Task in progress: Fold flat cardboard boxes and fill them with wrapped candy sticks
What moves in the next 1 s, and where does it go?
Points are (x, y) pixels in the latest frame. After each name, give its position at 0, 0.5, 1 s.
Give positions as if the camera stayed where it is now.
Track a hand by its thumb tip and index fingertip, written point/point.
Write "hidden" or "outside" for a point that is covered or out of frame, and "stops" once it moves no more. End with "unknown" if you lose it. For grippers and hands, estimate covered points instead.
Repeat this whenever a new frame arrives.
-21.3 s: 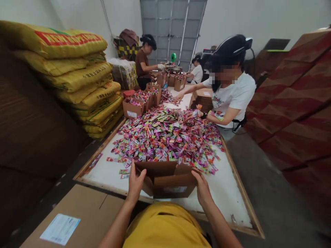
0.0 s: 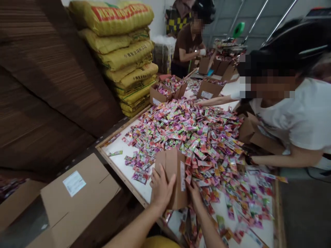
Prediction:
brown cardboard box with white label: (172, 178) (155, 177) (151, 176)
left hand: (170, 174)/(157, 164) (151, 174)/(150, 162) (147, 171)/(148, 151)
right hand: (186, 180)/(185, 175) (166, 169)/(172, 161) (157, 173)/(166, 161)

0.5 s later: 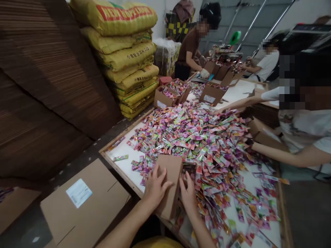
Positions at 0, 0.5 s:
left hand: (166, 181)/(163, 169) (160, 178)/(160, 157)
right hand: (180, 176)/(184, 167) (170, 180)/(178, 167)

